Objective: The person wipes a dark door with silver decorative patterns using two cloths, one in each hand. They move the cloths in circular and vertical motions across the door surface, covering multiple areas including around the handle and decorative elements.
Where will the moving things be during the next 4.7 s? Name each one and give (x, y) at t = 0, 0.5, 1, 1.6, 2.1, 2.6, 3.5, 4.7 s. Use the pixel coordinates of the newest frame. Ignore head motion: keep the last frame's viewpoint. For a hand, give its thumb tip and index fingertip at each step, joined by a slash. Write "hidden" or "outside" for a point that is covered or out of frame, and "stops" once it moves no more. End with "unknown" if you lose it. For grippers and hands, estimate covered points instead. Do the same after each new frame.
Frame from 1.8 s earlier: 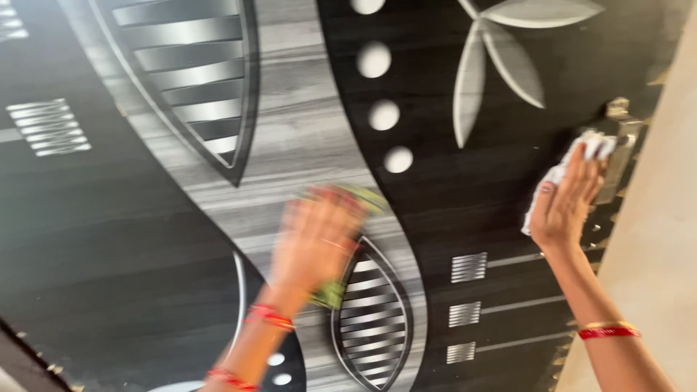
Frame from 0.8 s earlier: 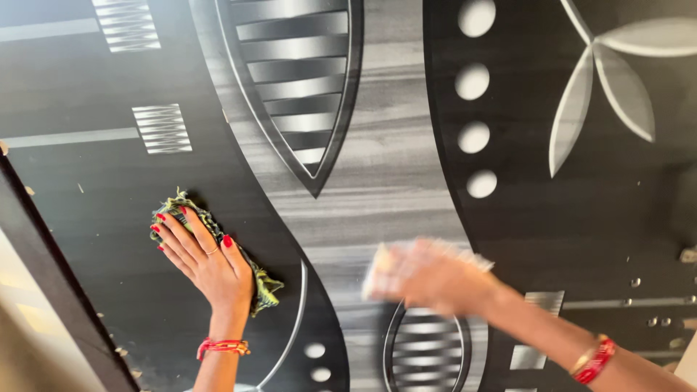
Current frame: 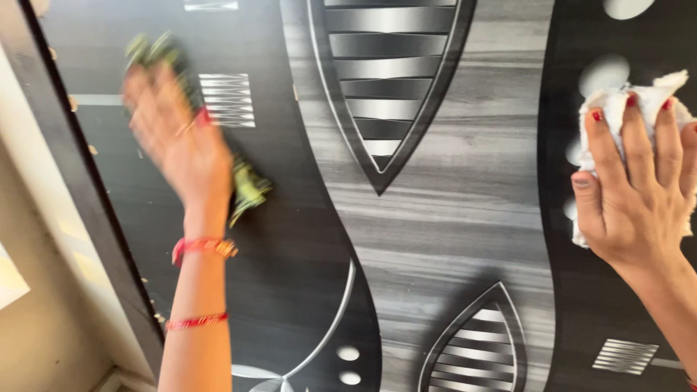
green patterned cloth: (196, 125) (263, 254) (304, 286) (324, 212) (171, 216) (377, 270) (343, 219) (486, 245)
white cloth: (632, 152) (367, 227) (271, 153) (430, 176) (529, 208) (460, 215) (665, 298) outside
left hand: (201, 113)/(158, 71) (276, 240)/(240, 211) (318, 275)/(282, 249) (342, 205)/(333, 164) (168, 197)/(129, 177) (404, 260)/(385, 220) (362, 217)/(342, 171) (509, 256)/(506, 199)
right hand: (583, 168)/(595, 113) (347, 262)/(311, 239) (251, 189)/(214, 158) (395, 208)/(363, 177) (477, 238)/(462, 198) (424, 245)/(399, 211) (621, 314)/(615, 283) outside

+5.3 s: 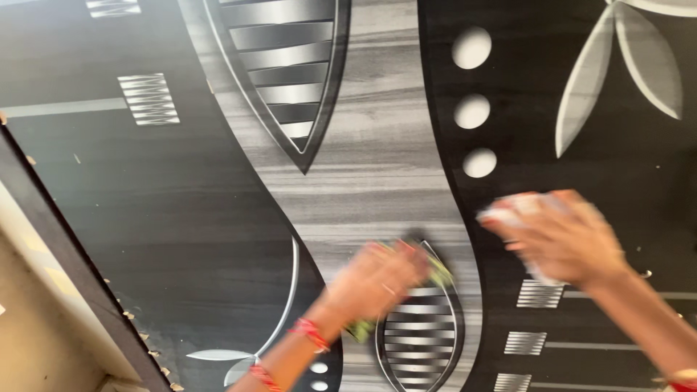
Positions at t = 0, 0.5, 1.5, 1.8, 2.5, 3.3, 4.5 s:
green patterned cloth: (394, 283) (369, 175) (220, 147) (208, 142) (320, 256) (402, 265) (510, 190)
white cloth: (528, 231) (544, 180) (393, 171) (373, 237) (344, 171) (254, 269) outside
left hand: (407, 290)/(427, 263) (400, 176)/(371, 122) (249, 149)/(206, 110) (227, 145)/(221, 94) (347, 250)/(322, 215) (409, 277)/(410, 242) (528, 204)/(548, 146)
right hand: (513, 240)/(490, 216) (522, 179)/(531, 134) (365, 189)/(338, 160) (362, 262)/(319, 264) (314, 187)/(281, 160) (251, 299)/(218, 298) (678, 156)/outside

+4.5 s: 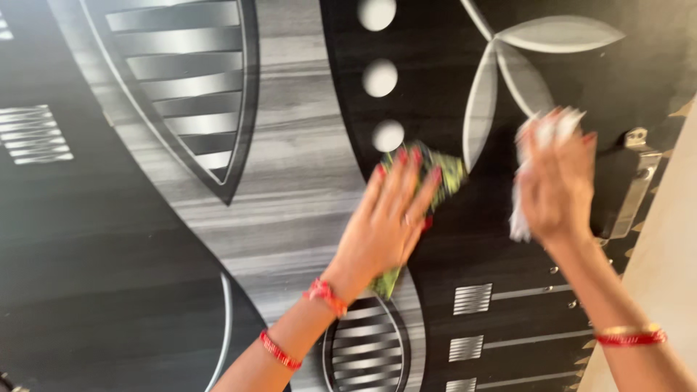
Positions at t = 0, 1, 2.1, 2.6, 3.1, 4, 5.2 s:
green patterned cloth: (412, 207) (372, 226) (371, 253) (349, 249) (321, 231) (360, 285) (386, 261)
white cloth: (547, 169) (675, 42) (457, 191) (432, 215) (528, 200) (537, 262) (574, 170)
left hand: (428, 218)/(435, 167) (388, 233)/(393, 187) (389, 258)/(386, 215) (375, 249)/(365, 206) (347, 226)/(321, 183) (381, 285)/(377, 248) (408, 263)/(404, 221)
right hand: (529, 168)/(536, 129) (695, 18)/outside (440, 199)/(424, 167) (403, 226)/(387, 195) (512, 195)/(532, 157) (523, 258)/(557, 227) (556, 171)/(579, 122)

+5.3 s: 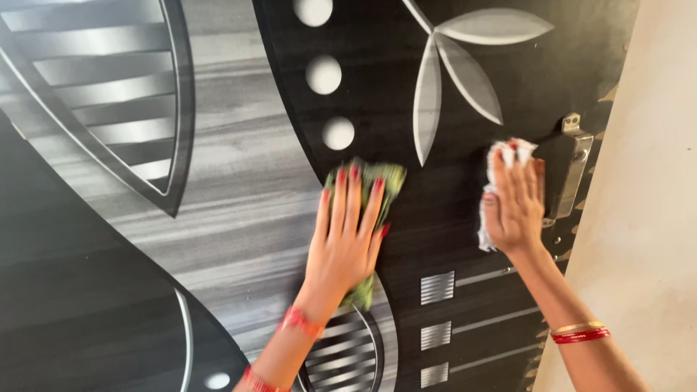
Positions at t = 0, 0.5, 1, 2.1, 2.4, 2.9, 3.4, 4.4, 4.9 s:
green patterned cloth: (360, 226) (481, 208) (229, 266) (358, 286) (366, 260) (403, 222) stops
white cloth: (507, 191) (542, 184) (507, 212) (433, 283) (530, 271) (522, 130) (560, 252) (517, 214) (519, 205)
left hand: (383, 225)/(377, 181) (492, 221)/(511, 178) (266, 252)/(220, 218) (375, 284)/(370, 246) (386, 263)/(389, 222) (421, 225)/(420, 179) stops
right hand: (494, 188)/(506, 146) (524, 181)/(558, 146) (486, 204)/(525, 176) (407, 295)/(399, 268) (520, 264)/(547, 239) (502, 128)/(529, 82) (565, 243)/(593, 230) (502, 212)/(517, 176) (502, 200)/(521, 168)

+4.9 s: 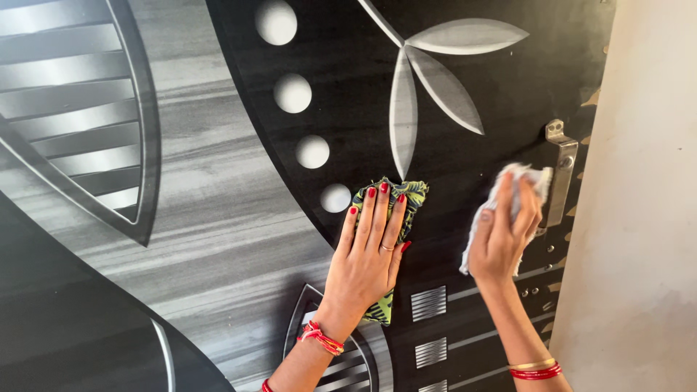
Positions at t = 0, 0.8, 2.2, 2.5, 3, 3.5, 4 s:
green patterned cloth: (387, 242) (381, 237) (135, 256) (134, 262) (320, 344) (405, 255) (0, 268)
white cloth: (507, 216) (536, 73) (320, 232) (325, 109) (444, 280) (468, 294) (437, 263)
left hand: (400, 241)/(399, 196) (402, 239)/(393, 193) (179, 238)/(110, 200) (175, 247)/(110, 209) (335, 340)/(339, 304) (419, 265)/(442, 222) (26, 242)/outside
right hand: (490, 211)/(508, 176) (519, 65)/(540, 18) (294, 273)/(261, 252) (284, 120)/(262, 68) (417, 288)/(422, 257) (449, 292)/(461, 264) (414, 269)/(422, 235)

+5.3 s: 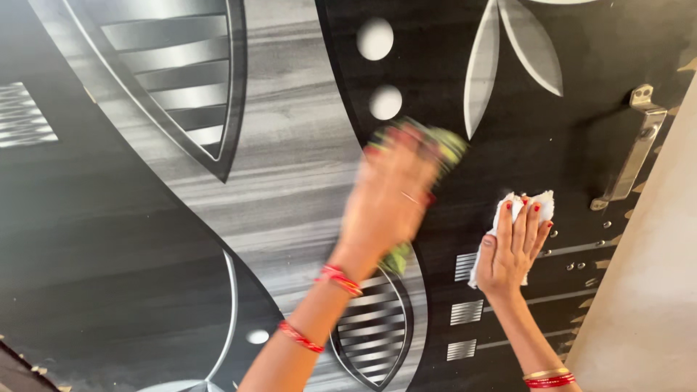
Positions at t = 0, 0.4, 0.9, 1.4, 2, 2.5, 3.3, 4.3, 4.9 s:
green patterned cloth: (408, 185) (364, 196) (305, 182) (262, 211) (211, 237) (177, 250) (230, 114) (212, 202) outside
white cloth: (514, 235) (583, 258) (485, 153) (383, 246) (329, 105) (366, 119) (372, 148) (292, 134) (310, 139)
left hand: (422, 192)/(431, 145) (379, 204)/(392, 161) (330, 179)/(325, 131) (281, 204)/(267, 156) (229, 229)/(202, 190) (201, 239)/(164, 204) (258, 110)/(230, 54) (234, 207)/(230, 161) outside
right hand: (490, 235)/(507, 205) (587, 248)/(620, 229) (452, 157)/(455, 119) (370, 274)/(333, 269) (301, 156)/(275, 121) (339, 162)/(301, 153) (344, 171)/(319, 148) (261, 161)/(225, 134) (276, 170)/(246, 136)

